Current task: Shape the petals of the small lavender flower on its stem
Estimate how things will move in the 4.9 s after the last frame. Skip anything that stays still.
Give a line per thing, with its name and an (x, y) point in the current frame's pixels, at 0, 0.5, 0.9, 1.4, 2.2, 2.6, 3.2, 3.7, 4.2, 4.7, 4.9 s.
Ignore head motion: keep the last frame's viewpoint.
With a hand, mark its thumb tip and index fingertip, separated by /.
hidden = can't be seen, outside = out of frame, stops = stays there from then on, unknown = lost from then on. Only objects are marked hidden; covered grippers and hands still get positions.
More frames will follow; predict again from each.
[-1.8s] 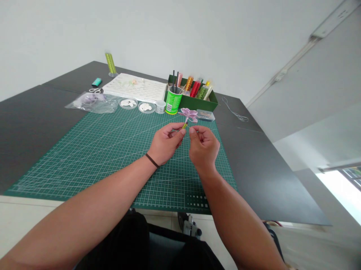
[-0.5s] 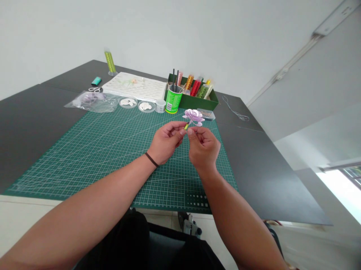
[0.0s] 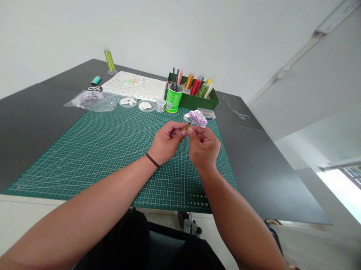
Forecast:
lavender flower with green-wrapped stem: (194, 120) (196, 119) (192, 117) (187, 114) (191, 118) (194, 121) (193, 117) (190, 116) (188, 115) (191, 118) (192, 119)
left hand: (190, 132)/(187, 127) (188, 130)/(190, 125) (190, 130)/(188, 128) (185, 125)/(184, 123) (190, 130)/(185, 128) stops

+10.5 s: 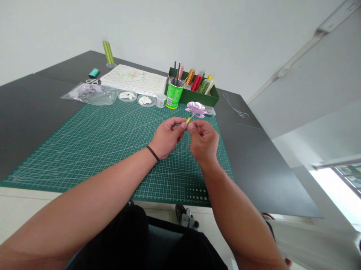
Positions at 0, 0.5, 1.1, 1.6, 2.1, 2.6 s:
right hand: (190, 124)/(188, 128) (192, 124)/(190, 127) (189, 122)/(188, 125) (207, 118)/(205, 115) (190, 119)/(186, 118) (192, 120)/(190, 121)

